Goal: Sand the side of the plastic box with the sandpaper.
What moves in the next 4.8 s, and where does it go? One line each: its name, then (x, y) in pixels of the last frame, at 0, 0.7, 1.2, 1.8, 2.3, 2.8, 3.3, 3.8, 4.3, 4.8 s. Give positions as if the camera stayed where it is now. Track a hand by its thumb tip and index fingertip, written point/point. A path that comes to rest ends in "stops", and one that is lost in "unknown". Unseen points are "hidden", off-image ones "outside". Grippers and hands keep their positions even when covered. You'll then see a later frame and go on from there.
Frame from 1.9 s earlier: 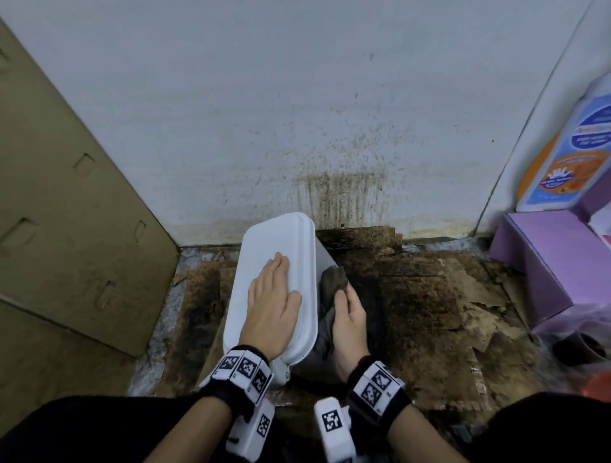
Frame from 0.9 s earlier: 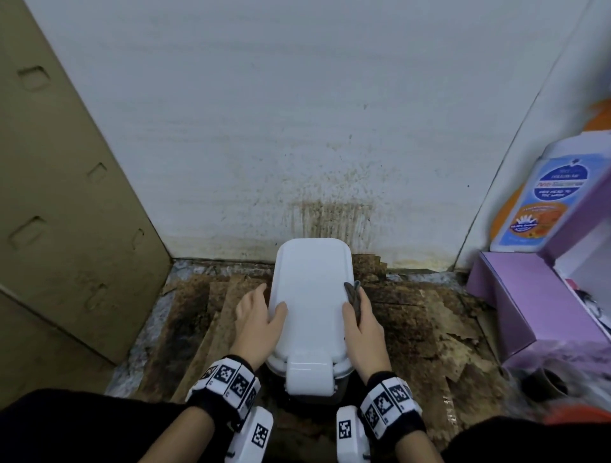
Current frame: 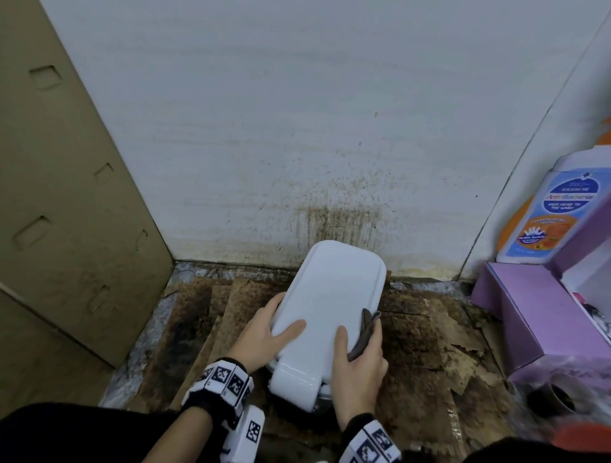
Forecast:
grey plastic box with white lid: (325, 323) (316, 321) (316, 319) (321, 322) (324, 333) (323, 332) (330, 331) (323, 334) stops
folded dark sandpaper: (364, 332) (364, 289) (373, 267) (400, 293) (400, 314) (403, 297) (419, 314) (410, 338) (410, 329) (408, 317)
left hand: (307, 320)/(297, 294) (293, 321)/(268, 313) (289, 335)/(267, 334) (270, 317)/(265, 305) (270, 316)/(265, 304) (265, 328)/(241, 341) (270, 313)/(251, 323) (259, 292)/(248, 289) (255, 298)/(246, 297) (259, 286)/(232, 274)
right hand: (343, 328)/(379, 314) (343, 285)/(377, 275) (351, 260)/(373, 249) (377, 286)/(413, 279) (381, 307)/(414, 300) (391, 288)/(395, 281) (410, 305)/(414, 298) (410, 330)/(413, 320) (400, 316)/(405, 307) (405, 317)/(407, 309)

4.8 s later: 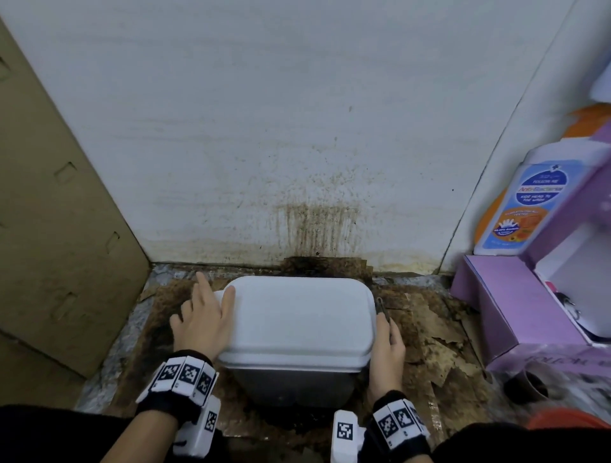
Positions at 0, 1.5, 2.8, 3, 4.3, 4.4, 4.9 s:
grey plastic box with white lid: (297, 332) (237, 325) (229, 328) stops
folded dark sandpaper: (384, 313) (260, 304) (252, 301) (255, 299) (248, 308) (251, 313) (289, 324)
left hand: (230, 288)/(203, 275) (235, 284)/(234, 253) (222, 284)/(221, 254) (220, 284)/(220, 254) (211, 283)/(212, 253) stops
right hand: (380, 314)/(383, 306) (265, 293)/(273, 273) (260, 295)/(266, 271) (262, 301)/(267, 275) (251, 303)/(258, 272) (255, 308)/(262, 277) (291, 314)/(297, 297)

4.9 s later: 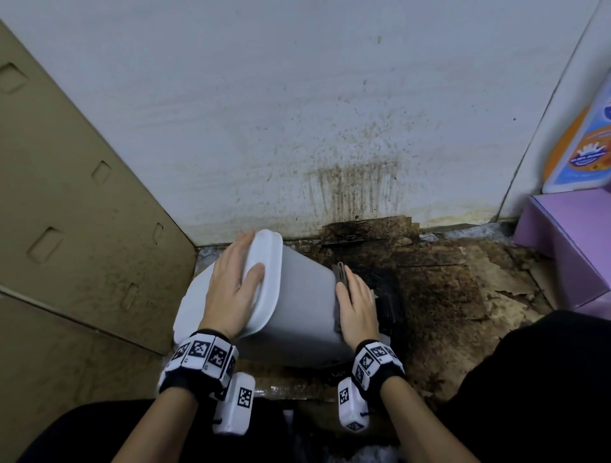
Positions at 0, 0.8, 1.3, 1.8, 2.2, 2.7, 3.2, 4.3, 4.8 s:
folded dark sandpaper: (340, 294) (293, 281) (338, 297) (291, 280) (335, 294) (293, 281) (311, 286) (335, 291) (317, 283)
right hand: (341, 283)/(344, 266) (302, 265)/(300, 242) (346, 280)/(339, 268) (301, 254)/(293, 235) (338, 275)/(330, 272) (303, 259)/(292, 245) (320, 293)/(318, 266) (340, 274)/(331, 268) (325, 267)/(317, 255)

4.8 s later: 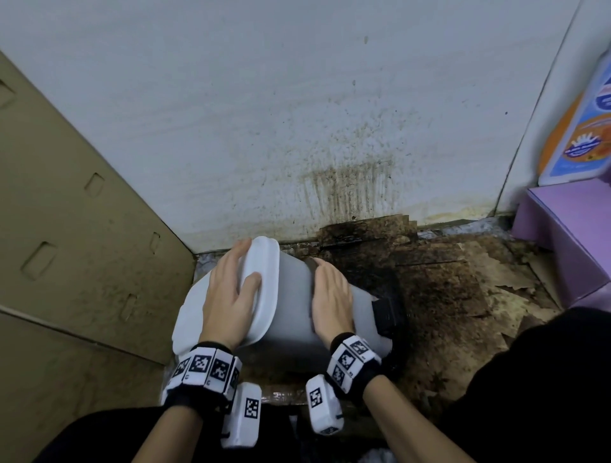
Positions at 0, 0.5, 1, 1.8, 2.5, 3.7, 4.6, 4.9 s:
grey plastic box with white lid: (280, 309) (282, 311) (277, 310) (325, 310) (345, 308) (333, 306) (340, 296) (339, 297)
folded dark sandpaper: (313, 286) (311, 265) (334, 264) (400, 257) (441, 288) (415, 273) (405, 295) (398, 286)
left hand: (253, 275)/(250, 242) (268, 274)/(261, 239) (299, 266)/(300, 234) (269, 294)/(229, 303) (290, 277)/(257, 277) (322, 298)/(307, 302) (292, 275)/(294, 288) (329, 297)/(303, 301)
right hand: (321, 270)/(313, 258) (318, 271)/(311, 251) (340, 249)/(339, 231) (384, 259)/(398, 235) (420, 282)/(444, 271) (393, 268)/(403, 253) (393, 287)/(397, 275) (374, 285)/(385, 271)

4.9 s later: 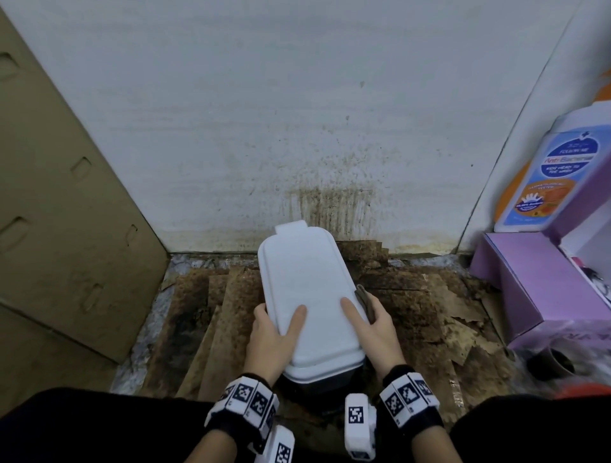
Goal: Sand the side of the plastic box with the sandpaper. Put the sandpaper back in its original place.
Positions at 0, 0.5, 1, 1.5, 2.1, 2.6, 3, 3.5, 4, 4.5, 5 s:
grey plastic box with white lid: (310, 307) (323, 311) stops
folded dark sandpaper: (365, 302) (373, 322) (386, 301) (333, 330) (322, 339) (328, 337) (326, 330) (369, 297) outside outside (572, 407)
left hand: (302, 305)/(276, 307) (305, 307)/(283, 297) (299, 306)/(285, 302) (265, 304)/(273, 291) (297, 313)/(303, 297) (297, 305)/(300, 307) (297, 294)/(297, 291) (334, 262)/(333, 259) (571, 276)/(572, 262) outside (548, 378)/(547, 370)
right hand: (344, 298)/(355, 287) (358, 313)/(373, 301) (388, 299)/(379, 288) (283, 342)/(283, 312) (355, 319)/(349, 305) (360, 317)/(361, 315) (345, 325)/(349, 323) (404, 280)/(400, 279) outside outside (605, 418)/(608, 427)

